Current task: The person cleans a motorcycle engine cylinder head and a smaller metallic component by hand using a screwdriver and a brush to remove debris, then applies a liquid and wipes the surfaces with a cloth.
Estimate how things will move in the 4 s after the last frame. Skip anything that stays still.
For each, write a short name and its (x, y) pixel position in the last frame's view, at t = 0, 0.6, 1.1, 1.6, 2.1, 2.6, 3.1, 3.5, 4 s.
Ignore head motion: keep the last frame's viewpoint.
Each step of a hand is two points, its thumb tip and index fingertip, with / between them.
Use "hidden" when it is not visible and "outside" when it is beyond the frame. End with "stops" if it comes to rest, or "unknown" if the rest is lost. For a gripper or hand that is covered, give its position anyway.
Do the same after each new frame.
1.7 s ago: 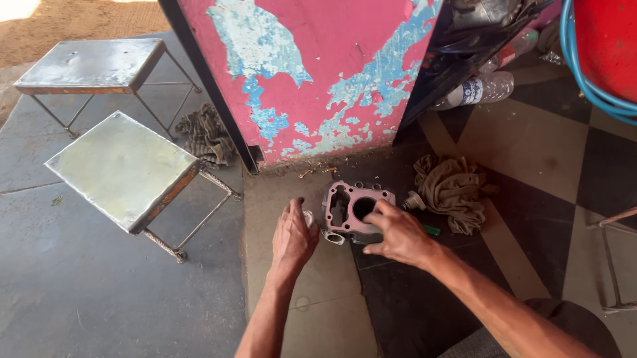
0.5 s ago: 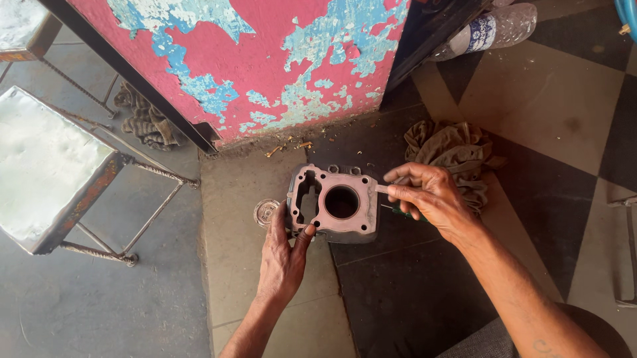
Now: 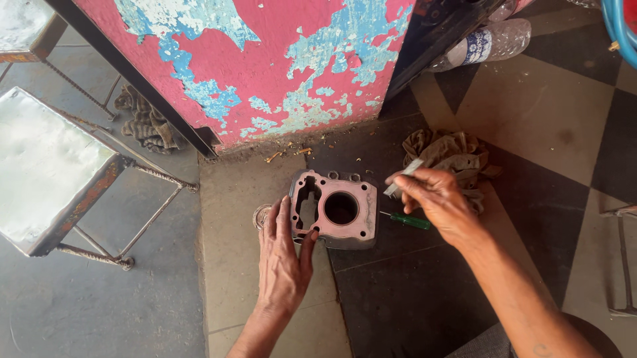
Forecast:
finned metal engine cylinder block: (333, 210) (329, 206) (325, 198) (324, 198) (325, 197) (324, 194) (322, 194) (325, 193) (317, 195)
thin flat metal scraper blade: (403, 177) (383, 171) (373, 171) (373, 165) (375, 161) (378, 172) (372, 191) (414, 217) (406, 197)
left hand: (316, 229)/(282, 195) (371, 251)/(304, 191) (365, 244)/(302, 183) (365, 243)/(302, 183) (366, 243)/(303, 182) (364, 240)/(302, 181) (363, 240)/(301, 181) (364, 240)/(306, 180) (370, 231)/(340, 201)
right hand: (398, 179)/(389, 178) (379, 174)/(382, 171) (369, 167)/(375, 170) (371, 163)/(373, 163) (368, 170)/(371, 167) (371, 184)/(370, 181) (368, 197)/(371, 199) (415, 211)/(424, 197) (410, 201)/(408, 201)

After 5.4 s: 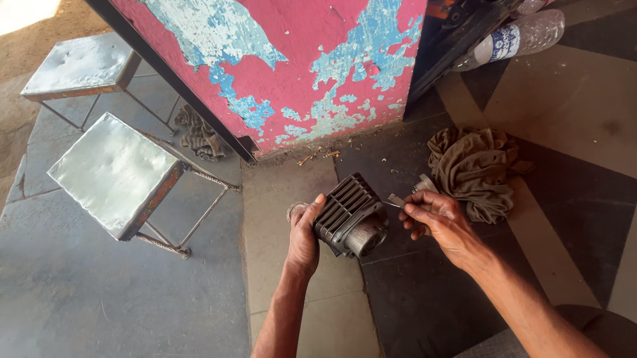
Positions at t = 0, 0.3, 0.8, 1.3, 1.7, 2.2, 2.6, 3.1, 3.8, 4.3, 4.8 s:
finned metal engine cylinder block: (350, 216) (350, 213) (354, 215) (355, 191) (347, 181) (347, 178) (351, 177) (346, 175) (342, 170) (349, 194) (354, 208)
thin flat metal scraper blade: (401, 203) (396, 204) (402, 199) (373, 147) hidden hidden hidden hidden (397, 151) hidden hidden
left hand: (320, 198)/(337, 203) (319, 196)/(337, 201) (323, 193)/(340, 203) (325, 162)/(332, 191) (318, 173)/(325, 178) (304, 225)/(307, 211) (297, 192)/(292, 183) (298, 191)/(292, 180) (345, 198)/(328, 179) (347, 169)/(340, 192) (342, 178)/(352, 203)
right hand: (407, 208)/(403, 208) (405, 210)/(397, 203) (410, 209)/(401, 195) (360, 218)/(373, 151) (366, 197)/(353, 133) (369, 190)/(368, 135) (378, 188)/(365, 133) (372, 184)/(353, 129) (375, 179)/(387, 146) (378, 190)/(374, 193) (381, 196)/(380, 211)

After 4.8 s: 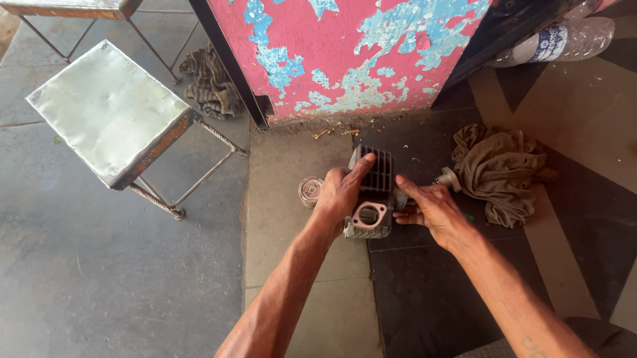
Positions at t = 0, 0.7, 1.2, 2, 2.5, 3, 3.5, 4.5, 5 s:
finned metal engine cylinder block: (371, 191) (361, 188) (367, 184) stops
thin flat metal scraper blade: hidden (406, 190) (403, 200) (369, 194) (365, 192) (358, 186) (355, 185) (354, 183) (377, 191)
left hand: (368, 157)/(370, 185) (389, 233)/(326, 195) (358, 229)/(340, 190) (358, 228)/(337, 195) stops
right hand: (401, 182)/(394, 197) (416, 198)/(411, 184) (400, 207)/(393, 190) (376, 205)/(369, 189) (374, 200)/(361, 185) (368, 197)/(356, 182) (371, 197)/(354, 184) (369, 195)/(354, 182) (382, 197)/(369, 183)

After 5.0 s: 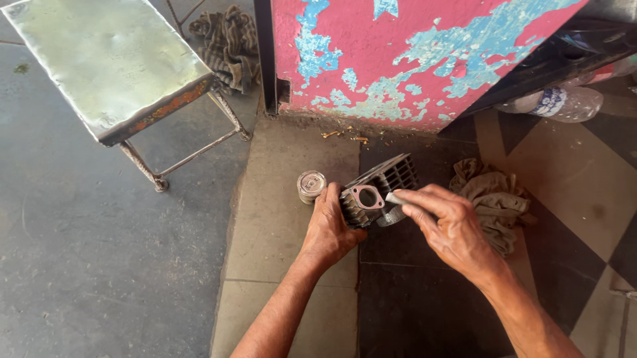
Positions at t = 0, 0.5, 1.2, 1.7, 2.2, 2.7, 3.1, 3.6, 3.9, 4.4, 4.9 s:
thin flat metal scraper blade: (402, 202) (389, 210) (367, 209) (365, 206) (371, 210) (370, 211) (365, 204) (361, 199) (361, 198) (365, 183) (394, 204)
right hand: (405, 209)/(395, 192) (398, 217)/(385, 202) (379, 221)/(368, 203) (379, 221)/(368, 203) (379, 221)/(369, 204) (375, 219)/(368, 203) (370, 211)/(362, 194) (365, 205)/(360, 190) (363, 202)/(358, 187) (370, 192)/(363, 177) (399, 210)/(395, 197)

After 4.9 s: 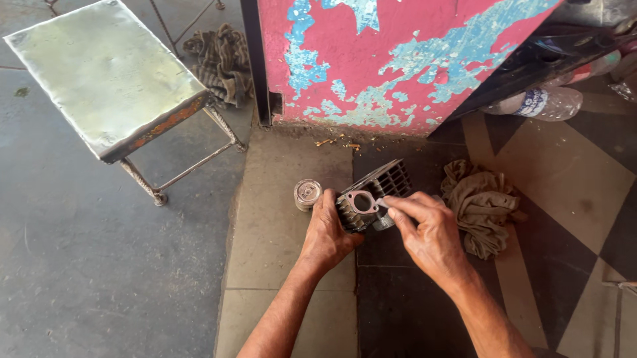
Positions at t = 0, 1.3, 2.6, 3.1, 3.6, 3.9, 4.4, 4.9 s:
thin flat metal scraper blade: (386, 205) (379, 201) (379, 199) (372, 192) (377, 191) (372, 191) (379, 191) (371, 192)
right hand: (392, 210)/(387, 198) (385, 206)/(379, 193) (385, 201)/(376, 189) (383, 200)/(374, 188) (386, 196)/(378, 184) (384, 195)/(375, 184) (379, 194)/(370, 183) (375, 195)/(367, 186)

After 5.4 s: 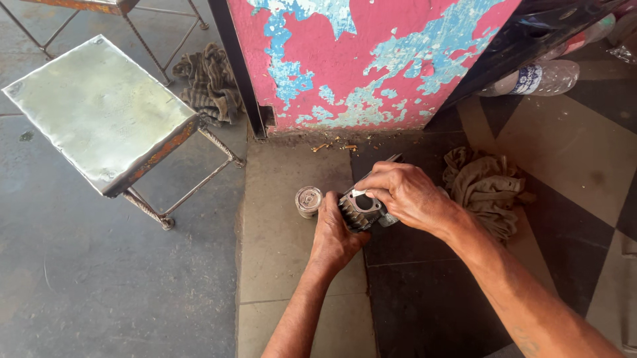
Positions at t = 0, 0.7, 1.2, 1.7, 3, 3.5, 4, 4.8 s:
thin flat metal scraper blade: (362, 193) (374, 189) (361, 191) (345, 204) (401, 200) (382, 202) (385, 206) (380, 200)
right hand: (373, 194)/(366, 186) (372, 192)/(364, 184) (369, 194)/(361, 186) (356, 200)/(349, 192) (399, 207)/(392, 197) (390, 211)/(384, 197) (390, 215)/(386, 200) (383, 204)/(378, 192)

